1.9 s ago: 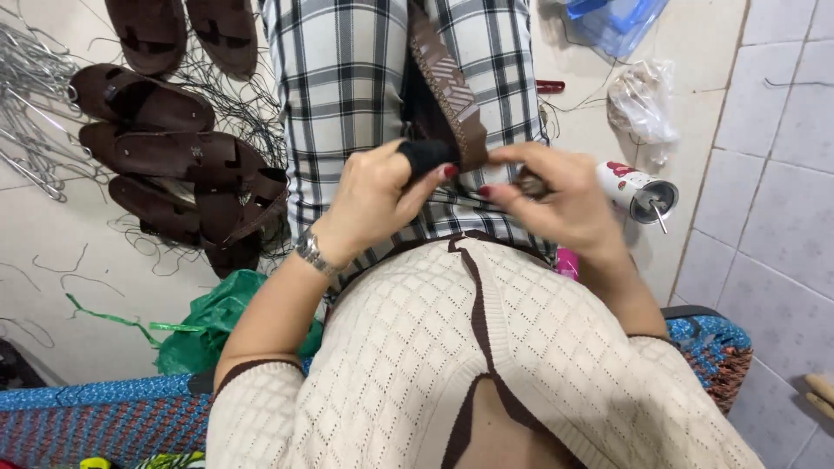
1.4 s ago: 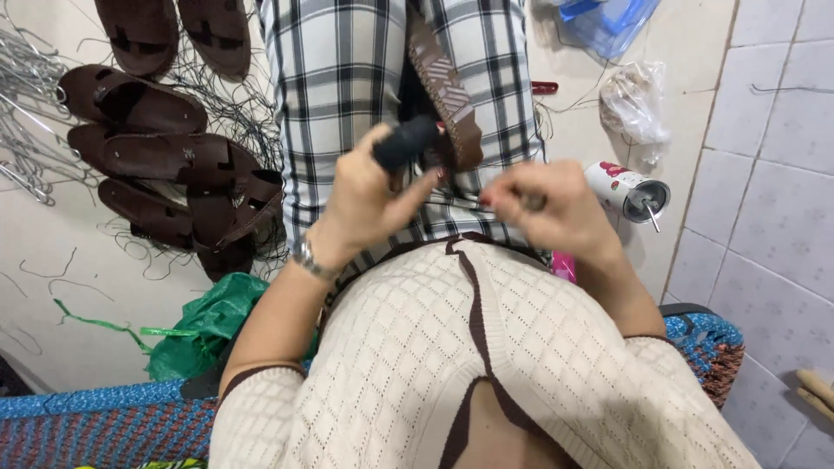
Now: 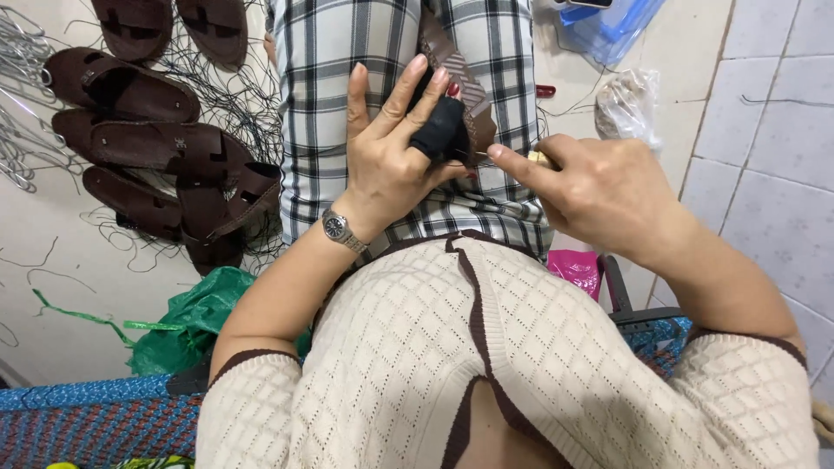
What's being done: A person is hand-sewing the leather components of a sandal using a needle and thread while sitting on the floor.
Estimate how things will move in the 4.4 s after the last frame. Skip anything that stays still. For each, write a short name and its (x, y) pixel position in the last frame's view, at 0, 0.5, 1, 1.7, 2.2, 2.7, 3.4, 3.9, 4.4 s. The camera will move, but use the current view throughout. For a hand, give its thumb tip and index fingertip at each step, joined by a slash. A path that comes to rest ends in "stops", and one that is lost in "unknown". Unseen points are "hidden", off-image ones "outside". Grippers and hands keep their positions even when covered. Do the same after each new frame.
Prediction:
brown leather sandal: (453, 86) (446, 89) (446, 89) (445, 89) (449, 87) (449, 87) (447, 79) (436, 54) (435, 60)
wooden-handled sewing awl: (534, 156) (512, 161) (504, 166) (554, 191) (500, 210) (801, 134) (531, 180) (504, 94) (514, 199)
dark sewing thread: hidden hidden (453, 167) (484, 189) (435, 211) (422, 157) (473, 169) hidden hidden
left hand: (485, 167)/(443, 123) (434, 176)/(416, 149) (446, 187)/(447, 165) (462, 166)/(454, 129) (432, 215)/(436, 163) (294, 138)/(262, 110) (444, 154)/(444, 145) (472, 170)/(453, 136) (436, 175)/(427, 169)
right hand: (541, 165)/(491, 146) (503, 173)/(491, 162) (506, 171)/(489, 163) (504, 208)/(508, 208) (464, 210)/(456, 197) (739, 93)/(716, 71) (492, 174)/(494, 176) (467, 98)/(469, 41) (476, 195)/(479, 199)

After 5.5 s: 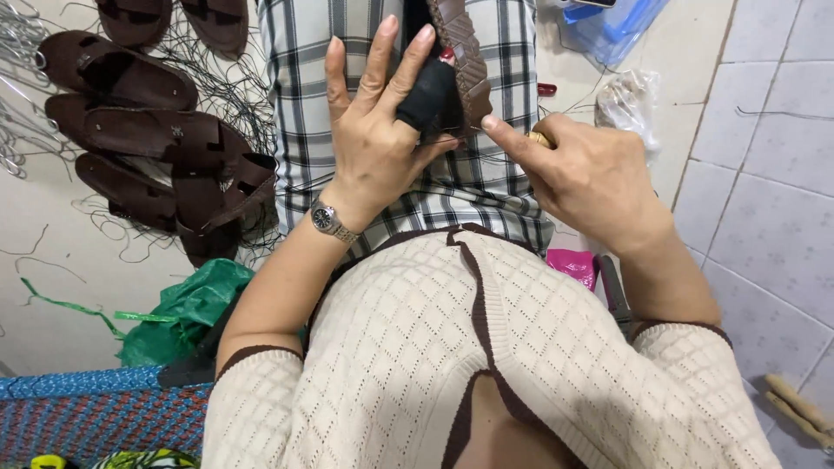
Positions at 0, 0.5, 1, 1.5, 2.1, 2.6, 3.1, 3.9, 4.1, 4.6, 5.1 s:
wooden-handled sewing awl: (536, 138) (526, 123) (523, 143) (512, 142) (555, 173) (518, 186) (510, 199) (497, 221) (526, 217) (538, 141) (549, 129)
dark sewing thread: hidden hidden (455, 136) (467, 140) (486, 159) (457, 177) (407, 134) hidden hidden hidden hidden
left hand: (481, 126)/(451, 58) (488, 115)/(419, 113) (429, 162)/(420, 155) (458, 157)/(460, 137) (461, 143)/(457, 101) (444, 187)/(442, 173) (237, 93)/(183, 80) (458, 163)/(430, 164) (316, 99)/(295, 102) (473, 168)/(424, 56) (485, 135)/(455, 85)
right hand: (531, 141)/(486, 121) (532, 134)/(484, 112) (515, 155)/(504, 145) (530, 157)/(506, 146) (498, 188)/(503, 187) (484, 181)/(468, 165) (822, 109)/(809, 121) (475, 223)/(457, 220) (518, 218)/(485, 214) (532, 141)/(486, 119) (537, 149)/(502, 121)

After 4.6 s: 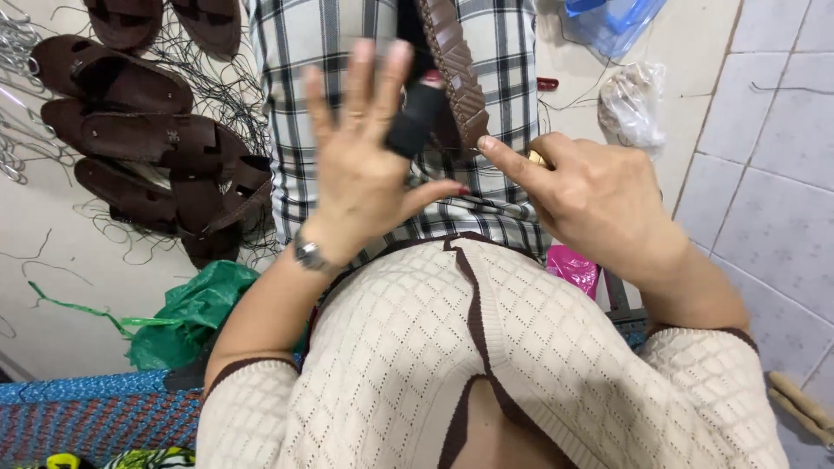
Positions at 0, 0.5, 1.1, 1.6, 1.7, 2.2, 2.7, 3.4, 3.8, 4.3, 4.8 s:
wooden-handled sewing awl: (536, 158) (547, 145) (503, 144) (494, 156) (492, 155) (493, 156) (495, 153) (503, 150) (498, 153) (495, 150) (567, 189)
dark sewing thread: hidden hidden hidden (362, 166) (427, 173) (451, 167) (449, 176) (443, 170) (453, 166) (462, 156) (495, 172)
left hand: (470, 181)/(418, 72) (481, 154)/(450, 100) (467, 163)/(434, 126) (229, 163)/(209, 150) (383, 181)/(360, 157) (455, 204)/(423, 182) (424, 205)/(437, 184) (422, 198)/(381, 170) (442, 201)/(445, 192) (458, 177)/(458, 153) (459, 165)/(452, 125)
right hand: (529, 156)/(482, 137) (535, 164)/(499, 137) (505, 149)/(477, 143) (497, 168)/(500, 156) (494, 169)/(499, 156) (494, 170)/(502, 158) (510, 152)/(498, 152) (512, 148)/(511, 146) (515, 159)/(506, 153) (526, 169)/(503, 150) (516, 202)/(516, 192)

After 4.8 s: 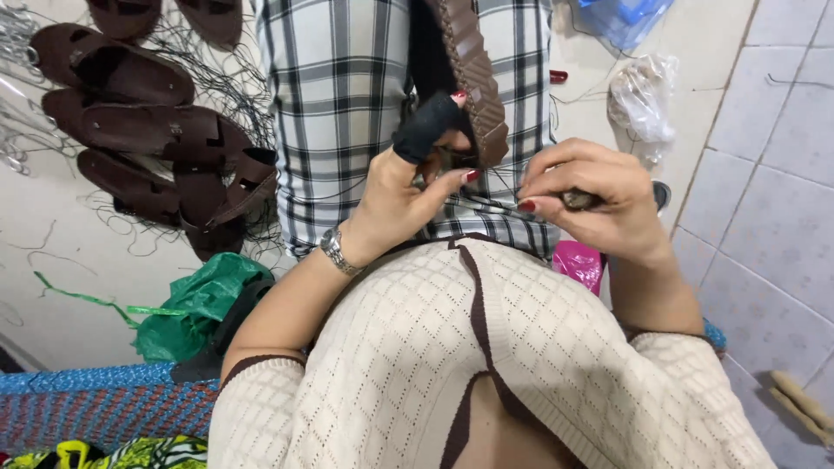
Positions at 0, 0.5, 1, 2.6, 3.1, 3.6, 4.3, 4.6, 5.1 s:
brown leather sandal: (459, 70) (465, 71) (455, 78) (455, 78) (457, 78) (454, 82) (467, 76) (460, 78) (433, 62)
wooden-handled sewing awl: (576, 199) (566, 182) (598, 198) (659, 182) (542, 177) (540, 113) (549, 88) (538, 89) (482, 96)
dark sewing thread: (503, 180) (504, 175) (512, 186) (552, 154) (483, 175) hidden hidden hidden hidden
left hand: (466, 172)/(460, 131) (487, 162)/(478, 137) (459, 166)/(452, 163) (291, 139)/(281, 142) (450, 172)/(415, 184) (457, 141)/(420, 166) (268, 141)/(239, 114) (281, 151)/(267, 127) (450, 172)/(431, 101)
right hand: (524, 211)/(524, 201) (530, 192)/(533, 200) (545, 220)/(552, 212) (689, 149)/(676, 141) (508, 174)/(506, 153) (493, 118)/(499, 93) (509, 116)/(501, 47) (496, 110)/(502, 73) (450, 117)/(463, 58)

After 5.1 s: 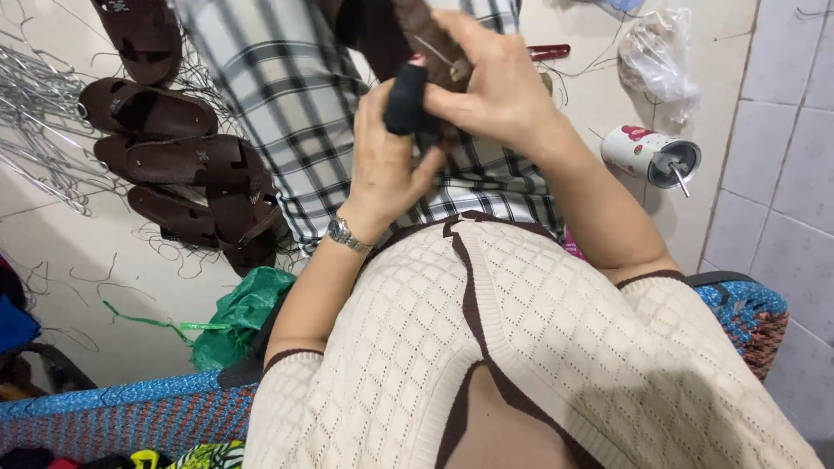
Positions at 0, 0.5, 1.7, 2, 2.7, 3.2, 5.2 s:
brown leather sandal: (396, 39) (407, 62) stops
wooden-handled sewing awl: (451, 65) (522, 186) (505, 127) (508, 133) (479, 119) (474, 136) (707, 50)
left hand: (439, 151)/(405, 81) (272, 145)/(251, 95) (450, 142)/(403, 105) (455, 140)/(407, 89) (434, 139)/(389, 131) (421, 181)/(429, 153) (323, 160)/(315, 113)
right hand: (422, 91)/(427, 31) (499, 194)/(469, 176) (505, 130)/(453, 118) (508, 131)/(455, 116) (481, 125)/(445, 116) (491, 143)/(483, 138) (602, 67)/(602, 28)

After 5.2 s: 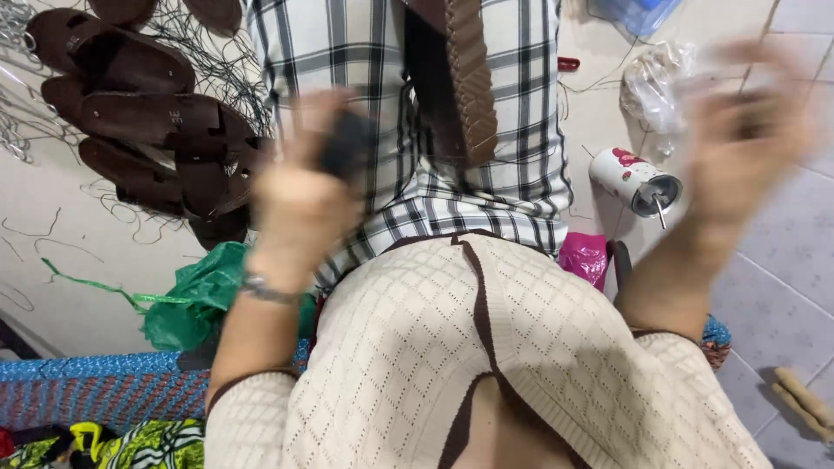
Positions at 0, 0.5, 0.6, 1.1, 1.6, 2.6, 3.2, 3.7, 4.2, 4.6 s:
brown leather sandal: (451, 73) (449, 66) (453, 70) (453, 70) (456, 68) (452, 71) (444, 98) (455, 104) (456, 93) (449, 98)
wooden-handled sewing awl: (748, 117) (534, 154) (540, 171) (546, 170) (543, 154) (505, 138) (486, 181) (595, 223) (560, 209) (526, 218)
dark sewing thread: hidden (473, 149) (475, 160) (380, 161) (458, 156) hidden (456, 189) (505, 195) (497, 198) (458, 203)
left hand: (333, 163)/(333, 114) (444, 135)/(433, 146) (441, 146)/(434, 147) (136, 170)/(126, 171) (479, 175)/(416, 128) (469, 168)/(419, 126) (440, 220)/(446, 195) (454, 205)/(460, 174) (469, 185)/(458, 132) (444, 214)/(441, 199)
right hand: (637, 109)/(649, 72) (486, 149)/(491, 158) (488, 180)/(492, 184) (540, 189)/(512, 162) (543, 161)/(492, 137) (497, 155)/(478, 140) (510, 195)/(498, 184) (599, 235)/(546, 187) (515, 225)/(517, 228) (506, 223)/(486, 208)

